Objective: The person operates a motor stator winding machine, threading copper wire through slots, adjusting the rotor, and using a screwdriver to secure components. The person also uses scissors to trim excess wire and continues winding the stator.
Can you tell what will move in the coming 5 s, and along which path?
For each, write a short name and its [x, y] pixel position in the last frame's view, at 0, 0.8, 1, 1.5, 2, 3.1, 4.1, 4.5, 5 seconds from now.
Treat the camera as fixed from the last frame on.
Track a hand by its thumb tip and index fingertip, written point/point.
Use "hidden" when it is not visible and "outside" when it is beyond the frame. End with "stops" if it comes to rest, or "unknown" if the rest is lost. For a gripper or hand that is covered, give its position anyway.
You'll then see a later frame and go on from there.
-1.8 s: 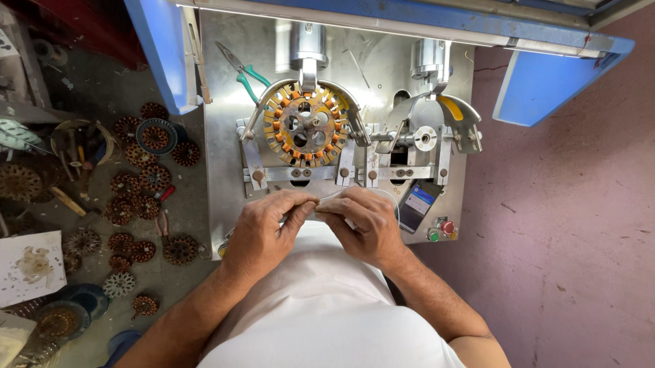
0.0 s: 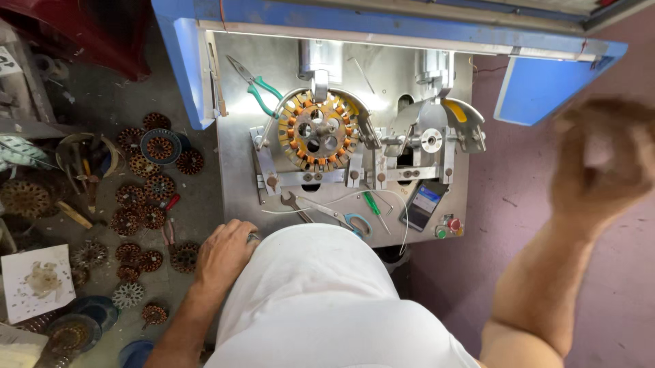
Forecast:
round motor stator with copper windings: [317, 130] [317, 130] [317, 130] [317, 130] [317, 130] [317, 130] [310, 127] [304, 130] [303, 132]
left hand: [257, 241]/[252, 230] [254, 245]/[253, 236] [255, 246]/[250, 236] [252, 243]/[237, 222] [255, 244]/[242, 219] [254, 245]/[240, 223] [283, 142]/[285, 126] [267, 117]/[284, 111] [267, 118]/[283, 113]

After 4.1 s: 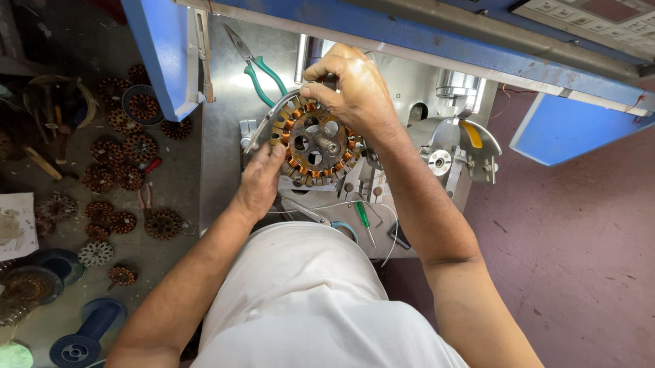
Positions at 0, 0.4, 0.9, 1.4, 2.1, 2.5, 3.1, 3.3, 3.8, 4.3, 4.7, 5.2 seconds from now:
left hand: [282, 151]/[287, 128] [267, 120]/[289, 112] [267, 120]/[287, 114] [267, 121]/[284, 113] [267, 123]/[283, 116] [270, 126]/[287, 116] [263, 137]/[284, 124] [265, 137]/[288, 128] [266, 135]/[288, 133] [268, 179]/[267, 162] [238, 245]/[217, 240] [242, 254]/[224, 232]
right hand: [302, 90]/[310, 80] [302, 97]/[308, 93] [300, 101]/[307, 96] [300, 117]/[304, 108] [311, 114]/[317, 113] [307, 114]/[314, 110] [356, 70]/[368, 54] [333, 44]/[329, 53] [322, 45]/[328, 52] [367, 67]/[373, 57] [410, 160]/[421, 136] [407, 194]/[421, 170]

